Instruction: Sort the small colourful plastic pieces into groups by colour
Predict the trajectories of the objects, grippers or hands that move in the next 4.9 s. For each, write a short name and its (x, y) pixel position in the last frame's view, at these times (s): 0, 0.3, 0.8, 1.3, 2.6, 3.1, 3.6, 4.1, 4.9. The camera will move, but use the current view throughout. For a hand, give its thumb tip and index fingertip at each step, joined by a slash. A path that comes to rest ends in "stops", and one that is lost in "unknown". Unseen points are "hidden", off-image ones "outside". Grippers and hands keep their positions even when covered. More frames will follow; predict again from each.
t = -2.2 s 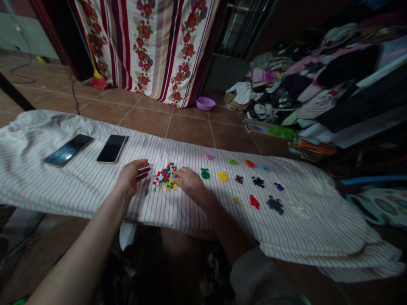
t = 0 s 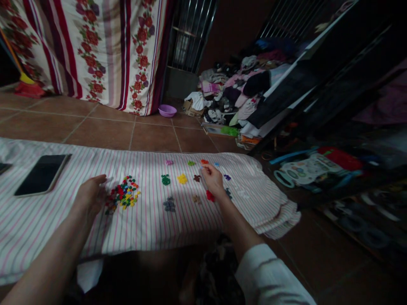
small light blue plastic piece: hidden hidden hidden hidden hidden hidden (133, 185) (157, 175) (219, 166)

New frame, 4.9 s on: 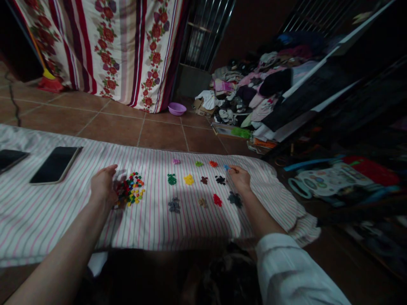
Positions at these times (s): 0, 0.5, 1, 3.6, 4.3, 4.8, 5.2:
small light blue plastic piece: hidden hidden hidden hidden hidden (136, 177) (144, 175)
right hand: (230, 170)/(227, 167) (230, 172)/(227, 169) (230, 172)/(228, 167) (133, 186)/(128, 186) (133, 184)/(127, 184) (139, 177)/(132, 178) (147, 176)/(142, 175)

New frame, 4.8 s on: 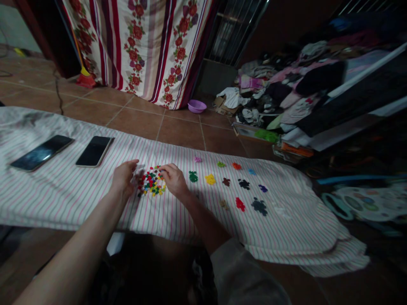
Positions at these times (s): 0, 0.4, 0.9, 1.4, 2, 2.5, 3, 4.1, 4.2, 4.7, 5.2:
small light blue plastic piece: (160, 171) (168, 169) (197, 161) (257, 173) (255, 172) hidden hidden hidden hidden hidden hidden
small orange plastic piece: hidden hidden hidden hidden hidden hidden hidden hidden hidden (159, 177) (172, 179)
left hand: (139, 165)/(138, 161) (144, 164)/(142, 163) (145, 165)/(143, 163) (148, 166)/(146, 162) (150, 165)/(148, 161) (145, 164)/(143, 161) (136, 166)/(136, 163) (132, 167)/(132, 165) (132, 167)/(133, 165) (133, 167)/(134, 165) (135, 166)/(135, 164)
right hand: (163, 172)/(157, 171) (170, 171)/(166, 169) (196, 163)/(194, 162) (256, 172)/(255, 169) (254, 178)/(251, 169) (257, 172)/(256, 166) (188, 181)/(185, 175) (163, 185)/(153, 184) (163, 185)/(154, 184) (163, 181)/(156, 179) (177, 182)/(170, 181)

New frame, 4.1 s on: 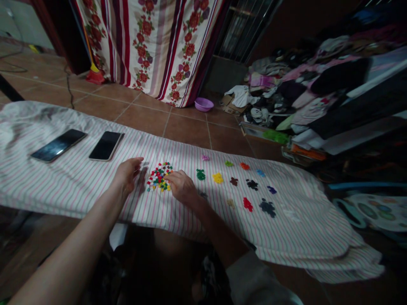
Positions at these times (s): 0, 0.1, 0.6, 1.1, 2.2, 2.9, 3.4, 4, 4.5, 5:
small orange plastic piece: hidden hidden (167, 174) (181, 176) (243, 171) (249, 170) hidden hidden hidden hidden
left hand: (143, 162)/(143, 160) (143, 162)/(143, 160) (144, 162)/(144, 160) (146, 162)/(145, 160) (151, 163)/(151, 159) (151, 162)/(150, 159) (150, 163)/(148, 160) (150, 180)/(146, 173) (158, 186)/(158, 174) (161, 162)/(165, 161)
right hand: (172, 181)/(162, 180) (171, 182)/(162, 180) (171, 178)/(165, 176) (185, 179)/(178, 178) (246, 174)/(242, 171) (250, 172)/(246, 167) (250, 170)/(246, 167) (185, 194)/(177, 190) (177, 191)/(170, 184) (184, 190)/(176, 182)

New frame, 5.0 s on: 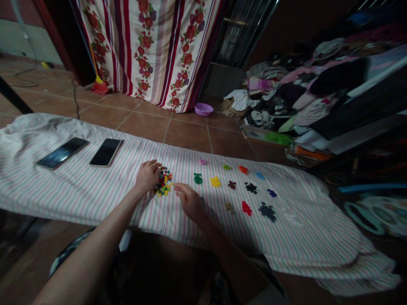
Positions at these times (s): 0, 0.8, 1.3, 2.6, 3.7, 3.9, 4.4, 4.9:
pile of mixed-colour plastic pieces: (163, 181) (166, 187) (163, 185) (165, 187) (158, 187) stops
left hand: (158, 167)/(162, 166) (162, 187)/(171, 186) (152, 179)/(158, 175) (162, 177)/(169, 177) (148, 190)/(151, 182) (151, 195)/(155, 189) (152, 190)/(157, 182) (144, 190)/(151, 182)
right hand: (181, 194)/(173, 187) (181, 193)/(173, 185) (179, 192)/(171, 183) (177, 190)/(171, 180) (168, 187)/(161, 178) (171, 186)/(164, 179) (170, 189)/(161, 182) (160, 189)/(156, 187)

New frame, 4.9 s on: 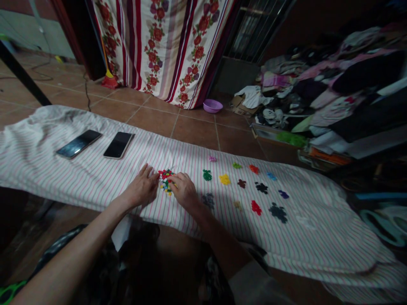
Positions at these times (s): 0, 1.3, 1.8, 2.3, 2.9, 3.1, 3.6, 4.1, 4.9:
small red plastic piece: (168, 180) (182, 175) (183, 177) (191, 182) (202, 191) (214, 188) (262, 211) (257, 210) (261, 214)
right hand: (170, 183)/(166, 181) (184, 177)/(181, 174) (185, 179)/(182, 176) (192, 185)/(190, 179) (203, 195)/(201, 189) (213, 192)/(211, 186) (267, 215)/(260, 209) (261, 216)/(255, 207) (265, 220)/(257, 210)

